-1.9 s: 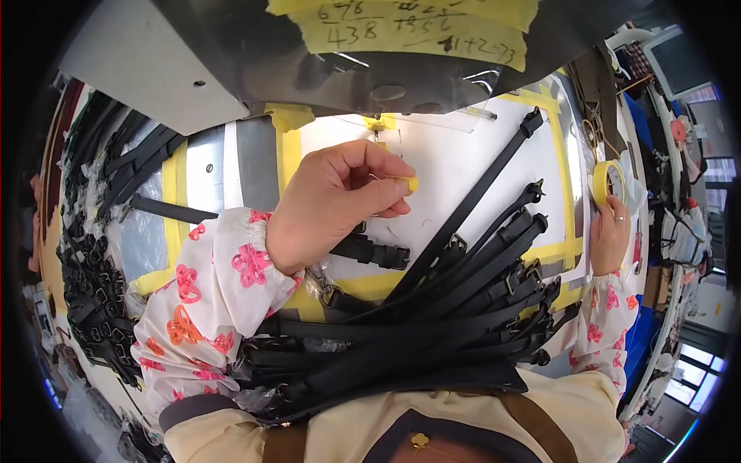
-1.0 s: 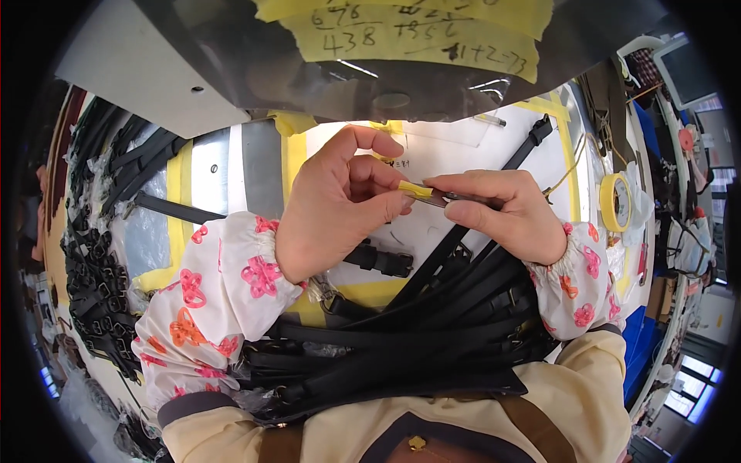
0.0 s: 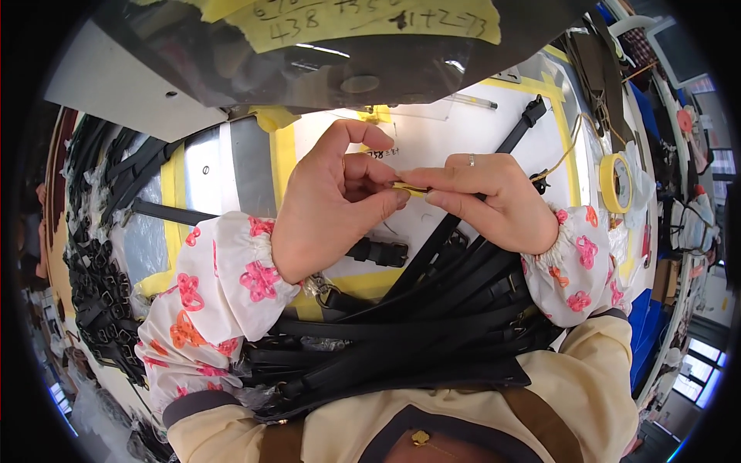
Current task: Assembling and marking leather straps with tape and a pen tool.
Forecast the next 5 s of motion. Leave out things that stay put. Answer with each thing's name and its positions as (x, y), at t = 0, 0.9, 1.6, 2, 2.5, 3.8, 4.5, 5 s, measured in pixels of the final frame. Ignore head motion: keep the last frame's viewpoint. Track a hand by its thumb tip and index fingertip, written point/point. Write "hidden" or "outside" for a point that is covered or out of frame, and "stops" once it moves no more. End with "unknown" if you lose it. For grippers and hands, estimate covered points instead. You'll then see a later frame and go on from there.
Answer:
metal thread snips: (421, 189) (587, 208) (587, 208) (587, 208) (587, 208) hidden hidden hidden
small yellow tape piece: (388, 178) (364, 176) (351, 148) (345, 154) (357, 151) (406, 169) (400, 182) (401, 181)
right hand: (439, 198)/(415, 176) (677, 295)/(676, 283) unknown

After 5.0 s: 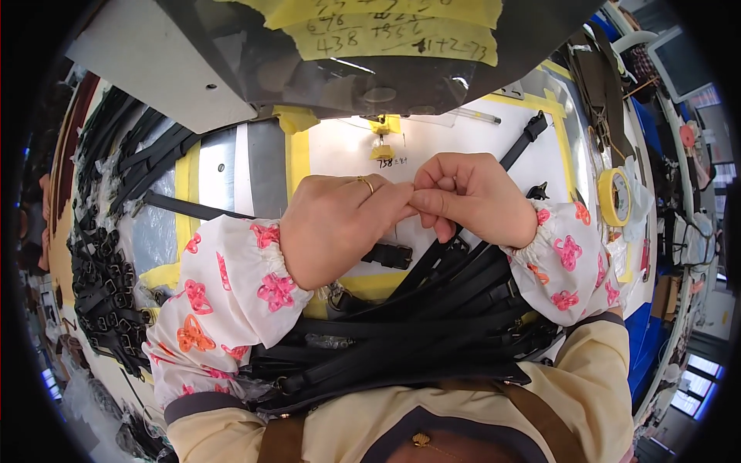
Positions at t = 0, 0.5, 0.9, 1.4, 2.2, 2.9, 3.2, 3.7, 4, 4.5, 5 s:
small yellow tape piece: (409, 189) (409, 187) (386, 150) (384, 153) (385, 154) (386, 158) (381, 155) (391, 161) (391, 155) (394, 156) (395, 160)
clear pen barrel: (467, 113) (445, 126) (428, 136) (431, 148) (425, 157) (423, 161) (425, 153) (424, 162) (427, 156) (425, 158) (424, 161)
left hand: (395, 212)/(402, 193) (397, 193)/(396, 190) (372, 154)/(382, 146) (371, 157)/(375, 159) (370, 167)/(369, 159) (369, 165)/(381, 150) (365, 160)/(373, 137) (370, 161)/(380, 152) (364, 154)/(373, 149) (371, 156)/(377, 151) (372, 167)/(371, 164)
right hand: (416, 195)/(417, 200) (449, 138)/(450, 115) (455, 141)/(453, 131) (450, 155)/(447, 139) (441, 167)/(446, 152) (440, 173)/(438, 155) (443, 166)/(442, 146) (438, 173)/(437, 156) (441, 169)/(442, 150) (438, 172)/(436, 155) (438, 172)/(437, 155)

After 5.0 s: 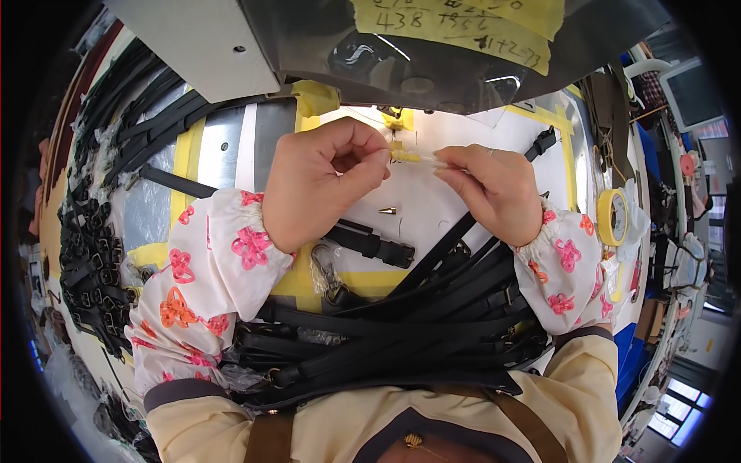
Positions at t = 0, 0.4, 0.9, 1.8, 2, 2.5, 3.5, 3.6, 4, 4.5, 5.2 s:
small yellow tape piece: (406, 156) (409, 155) (405, 154) (409, 161) (409, 163) (409, 170) (444, 181) hidden hidden hidden hidden
clear pen barrel: (434, 161) (434, 159) (431, 159) (433, 163) (434, 165) (434, 171) (433, 181) (436, 186) (436, 175) (446, 170) (443, 180)
black pen refill: hidden hidden (357, 222) (339, 158) (340, 161) (345, 169) (371, 178) (387, 184) (387, 172) (381, 162) (416, 177)
left hand: (382, 161)/(381, 158) (383, 157)/(382, 149) (342, 223)/(357, 209) (324, 162)/(327, 161) (327, 164)/(330, 163) (330, 168)/(333, 169) (344, 178)/(340, 176) (359, 180)/(354, 178) (349, 175)/(340, 177) (338, 164)/(329, 171) (361, 177)/(352, 185)
right hand: (447, 173)/(448, 156) (449, 172)/(448, 153) (444, 170)/(447, 158) (447, 174)/(447, 159) (447, 175)/(446, 161) (446, 179)/(443, 165) (434, 189)/(433, 173) (433, 194)/(431, 175) (441, 186)/(432, 166) (452, 179)/(443, 157) (443, 194)/(433, 163)

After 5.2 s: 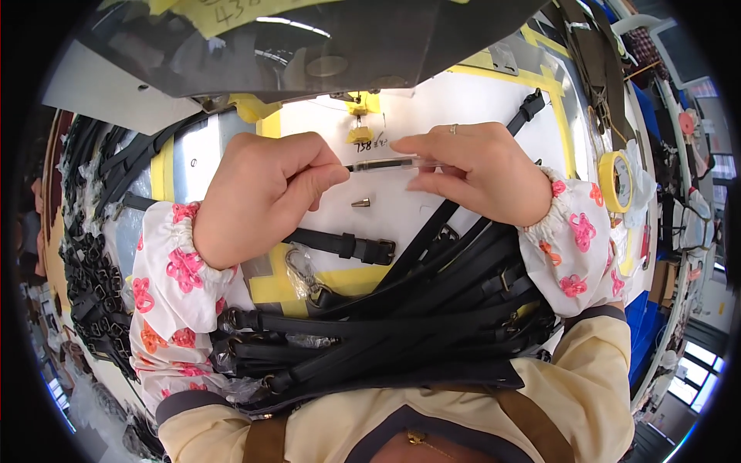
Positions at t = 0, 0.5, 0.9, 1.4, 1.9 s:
small yellow tape piece: hidden (454, 151) (462, 156) (471, 164) (469, 166)
clear pen barrel: (419, 163) (408, 153) (415, 158) (420, 167) (417, 169)
black pen refill: (387, 164) (370, 157) (373, 158) (381, 171) (379, 173)
left hand: (327, 173)/(320, 183) (308, 171)/(308, 177) (307, 168)/(303, 171) (316, 182)/(313, 182) (316, 180)/(313, 180)
right hand: (421, 178)/(406, 146) (442, 170)/(448, 152) (452, 137)/(452, 146) (478, 113)/(452, 141) (469, 116)/(450, 143)

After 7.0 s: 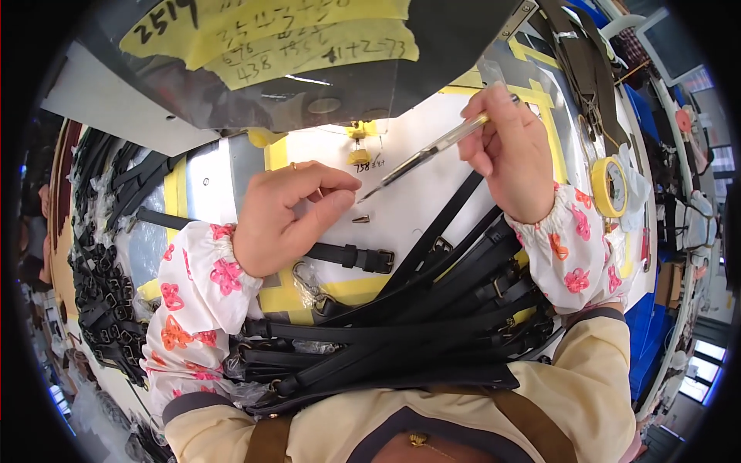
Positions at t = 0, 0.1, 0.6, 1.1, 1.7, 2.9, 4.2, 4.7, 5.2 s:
small yellow tape piece: (478, 120) (468, 127) (471, 133) (474, 140) (469, 138) (455, 199) hidden (466, 188) (474, 188)
clear pen barrel: (449, 139) (443, 140) (453, 138) (439, 149) (454, 143) (407, 190) (400, 193) (426, 187) (427, 192)
black pen refill: (408, 166) (398, 163) (410, 158) (394, 164) (406, 160) (371, 184) (371, 182) (385, 186) (387, 198)
metal pen tip cone: (361, 219) (361, 219) (361, 219) (355, 203) (349, 183) (331, 179) hidden hidden hidden
left hand: (343, 197)/(348, 188) (346, 201)/(349, 191) (357, 226)/(358, 205) (353, 220)/(354, 207) (335, 195)/(340, 176) (330, 196)/(335, 168) (328, 181)/(342, 158) (296, 166)/(307, 155) (339, 217)/(343, 197)
right hand: (503, 83)/(467, 111) (485, 95)/(457, 119) (478, 103)/(473, 113) (444, 149)/(452, 136) (488, 113)/(481, 120) (422, 206)/(426, 194) (412, 212)/(410, 204) (433, 200)/(438, 188) (436, 205)/(443, 193)

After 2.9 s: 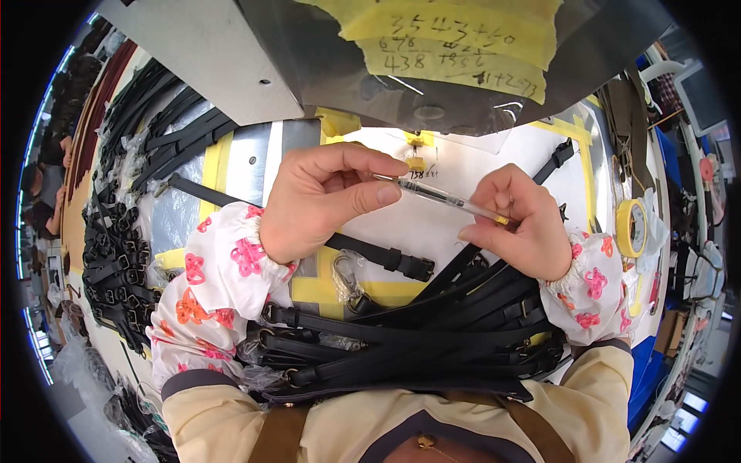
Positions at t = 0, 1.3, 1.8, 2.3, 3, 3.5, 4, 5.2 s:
small yellow tape piece: (500, 219) hidden (509, 210) (517, 211) (517, 207) (521, 200) (488, 219) (481, 186)
clear pen barrel: (461, 204) (453, 205) (472, 203) (475, 209) (471, 205) (470, 195) (457, 214) (457, 188)
black pen refill: (427, 192) (428, 190) (434, 196) (437, 207) (429, 204) (420, 191) (412, 207) (406, 195)
metal pen tip cone: (394, 181) hidden hidden hidden hidden (387, 196) hidden hidden
left hand: (390, 197)/(399, 170) (392, 182)/(406, 162) (360, 161)/(370, 153) (387, 218)/(396, 200) (377, 210)/(380, 199) (372, 197)/(382, 179) (383, 213)/(392, 190) (383, 205)/(379, 187)
right hand: (469, 220)/(474, 210) (459, 225)/(457, 217) (478, 216)/(483, 206) (482, 221)/(489, 212) (482, 218)/(488, 203) (492, 212)/(498, 190) (476, 228)/(482, 201) (513, 159)/(513, 213)

